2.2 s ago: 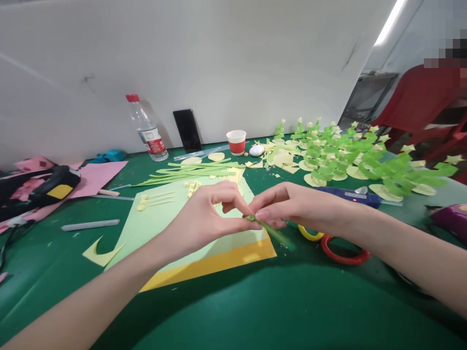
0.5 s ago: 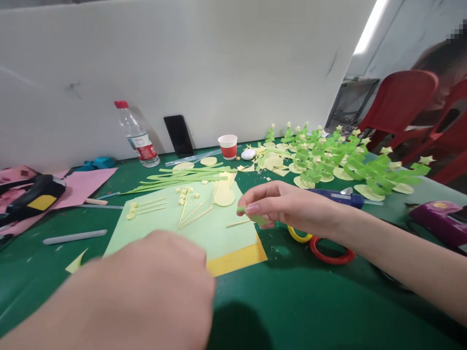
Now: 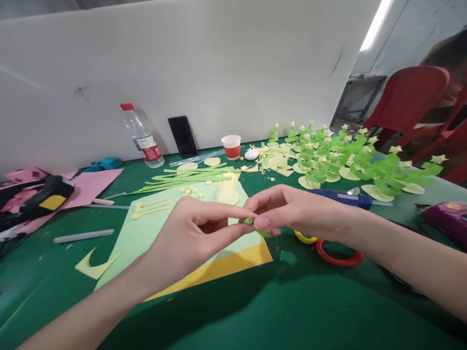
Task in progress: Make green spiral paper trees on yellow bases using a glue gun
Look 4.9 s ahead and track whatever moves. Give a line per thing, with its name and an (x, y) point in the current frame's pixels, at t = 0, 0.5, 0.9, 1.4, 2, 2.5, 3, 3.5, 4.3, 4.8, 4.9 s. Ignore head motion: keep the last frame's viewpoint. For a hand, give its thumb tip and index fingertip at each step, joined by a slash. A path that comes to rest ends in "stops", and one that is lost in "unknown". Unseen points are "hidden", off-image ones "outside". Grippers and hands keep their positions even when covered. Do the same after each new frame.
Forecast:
green paper strip (spiral): (250, 222) (247, 230) (249, 232) (240, 307) (244, 298) (241, 280) (236, 295) (239, 294) (245, 292) (241, 209) (241, 212)
stick topped with a yellow star: hidden hidden hidden (249, 223) (218, 236) (222, 238) stops
left hand: (247, 226)/(259, 231) (259, 242)/(255, 245) (257, 240)/(256, 243) (268, 332)/(233, 308) (253, 310)/(260, 309) (242, 284)/(259, 281) (248, 306)/(241, 301) (259, 302)/(244, 303) (252, 298)/(252, 300) (250, 212)/(250, 214) (249, 220)/(252, 211)
right hand: (250, 229)/(248, 232) (245, 239)/(249, 242) (249, 223)/(249, 234) (260, 215)/(263, 230) (225, 234)/(226, 240) (243, 247)/(246, 256) (246, 292)/(240, 292) (240, 306)/(247, 300) (246, 313)/(243, 305) (239, 214)/(241, 219) (238, 219)/(239, 224)

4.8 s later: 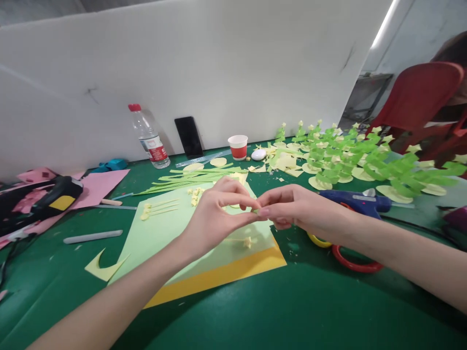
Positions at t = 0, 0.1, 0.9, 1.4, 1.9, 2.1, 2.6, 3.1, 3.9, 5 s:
green paper strip (spiral): (257, 210) (257, 213) (257, 207) (261, 198) (264, 201) (264, 199) (255, 202) (266, 210) (274, 214) (272, 224)
left hand: (266, 213)/(266, 215) (265, 222)/(267, 212) (257, 217)/(253, 222) (253, 190)/(254, 193) (265, 208)/(263, 200) (258, 202)/(259, 196) (245, 182)/(248, 181) (259, 208)/(267, 200) (260, 210)/(247, 235) (265, 222)/(245, 242)
right hand: (255, 215)/(257, 220) (255, 220)/(255, 225) (257, 186)/(252, 202) (261, 198)/(253, 199) (259, 205)/(264, 206) (261, 204)/(266, 205) (274, 233)/(272, 219) (262, 203)/(260, 212) (264, 213)/(283, 222) (272, 223)/(281, 230)

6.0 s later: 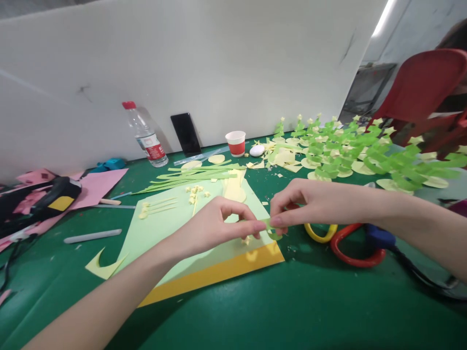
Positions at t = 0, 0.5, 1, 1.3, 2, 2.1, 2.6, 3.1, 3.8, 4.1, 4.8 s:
green paper strip (spiral): (271, 227) (265, 227) (272, 217) (272, 220) (271, 237) (262, 235) (271, 220) (278, 213) (260, 203) (259, 222) (252, 246)
left hand: (263, 230)/(255, 243) (262, 222)/(229, 231) (263, 224)/(251, 228) (258, 215)/(245, 212) (267, 223)/(262, 227) (265, 222)/(262, 223) (259, 210)/(247, 210) (248, 199)/(239, 198) (256, 206)/(257, 223) (242, 204)/(247, 216) (256, 215)/(257, 231)
right hand: (273, 230)/(276, 243) (268, 237)/(271, 245) (293, 226)/(293, 238) (293, 234)/(302, 243) (271, 233)/(273, 246) (261, 230)/(267, 247) (278, 221)/(285, 238) (282, 213)/(292, 232) (263, 219)/(269, 232) (258, 216)/(262, 224) (261, 221)/(255, 222)

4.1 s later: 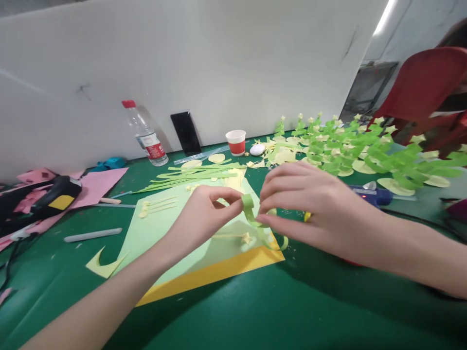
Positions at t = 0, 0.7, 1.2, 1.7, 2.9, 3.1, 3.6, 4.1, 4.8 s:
green paper strip (spiral): (259, 222) (253, 246) (265, 204) (274, 188) (298, 170) (325, 176) (312, 142) (265, 218) (257, 222)
left hand: (242, 203)/(247, 216) (256, 215)/(257, 230) (240, 184)/(255, 202) (257, 214)/(261, 189) (269, 240)/(280, 246) (283, 299)/(274, 287) (283, 323)/(250, 322) (245, 192)/(249, 196) (259, 200)/(256, 199)
right hand: (259, 215)/(262, 223) (262, 220)/(255, 221) (274, 193)/(283, 198) (271, 174)/(279, 183) (339, 102)/(348, 103) (363, 87)/(372, 84) (345, 98)/(362, 105) (277, 184)/(289, 194) (259, 202)/(269, 210)

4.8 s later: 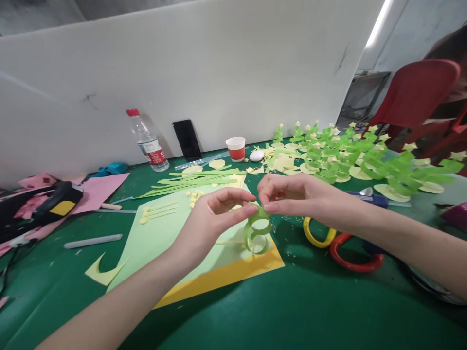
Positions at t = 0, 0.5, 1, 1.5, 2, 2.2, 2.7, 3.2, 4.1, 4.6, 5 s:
green paper strip (spiral): (257, 228) (256, 230) (249, 225) (279, 294) (261, 283) (249, 243) (258, 256) (257, 280) (256, 270) stops
stick topped with a yellow star: (233, 243) (233, 243) (233, 243) (241, 225) (246, 212) (256, 205) (268, 216) (262, 235) (263, 229) (258, 232) (257, 236)
left hand: (259, 207)/(256, 206) (258, 205)/(248, 210) (258, 206)/(249, 207) (277, 283)/(278, 280) (260, 265)/(249, 269) (259, 249)/(250, 260) (265, 252)/(255, 256) (270, 261)/(260, 263) (259, 244)/(250, 251) (262, 245)/(265, 241) (265, 252)/(268, 256)
right hand: (259, 209)/(268, 217) (259, 212)/(268, 217) (259, 214)/(265, 216) (253, 248)/(248, 241) (256, 217)/(255, 217) (271, 203)/(271, 211) (280, 212)/(284, 224) (267, 218)/(277, 232) (266, 219)/(273, 227) (261, 227)/(265, 232) (264, 230)/(266, 236)

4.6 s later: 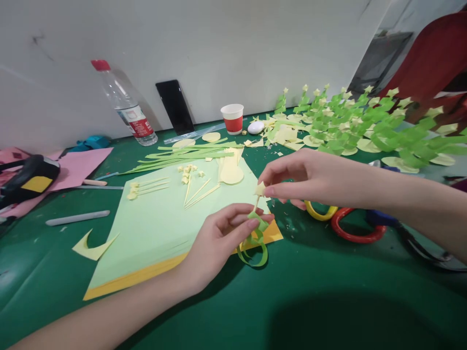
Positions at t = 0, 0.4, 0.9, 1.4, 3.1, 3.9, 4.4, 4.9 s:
green paper strip (spiral): (253, 241) (253, 241) (265, 247) (258, 246) (261, 244) (261, 244) (260, 244) (261, 237)
stick topped with a yellow star: (257, 204) (256, 209) (255, 215) (253, 220) (253, 218) (253, 218) (253, 218) (256, 206)
blue glue gun: (376, 204) (376, 204) (376, 204) (376, 204) (373, 165) (375, 165) (389, 158) (385, 147)
left hand: (260, 219)/(263, 214) (264, 226)/(267, 230) (263, 227)/(266, 232) (261, 227)/(269, 234) (260, 228)/(260, 239) (262, 228)/(260, 243) (262, 227)/(260, 246) (265, 217)/(264, 233)
right hand: (261, 199)/(265, 205) (264, 202)/(266, 209) (265, 200)/(262, 205) (373, 189)/(415, 193) (377, 182)/(393, 189) (370, 186)/(381, 193) (385, 184)/(398, 187) (350, 193)/(370, 165)

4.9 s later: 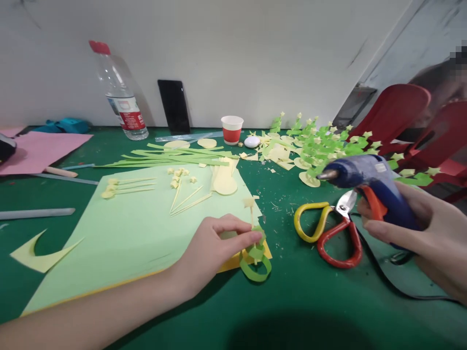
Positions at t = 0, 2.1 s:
blue glue gun: (376, 185) (298, 207)
right hand: (339, 220)/(354, 195) (312, 237)/(332, 238)

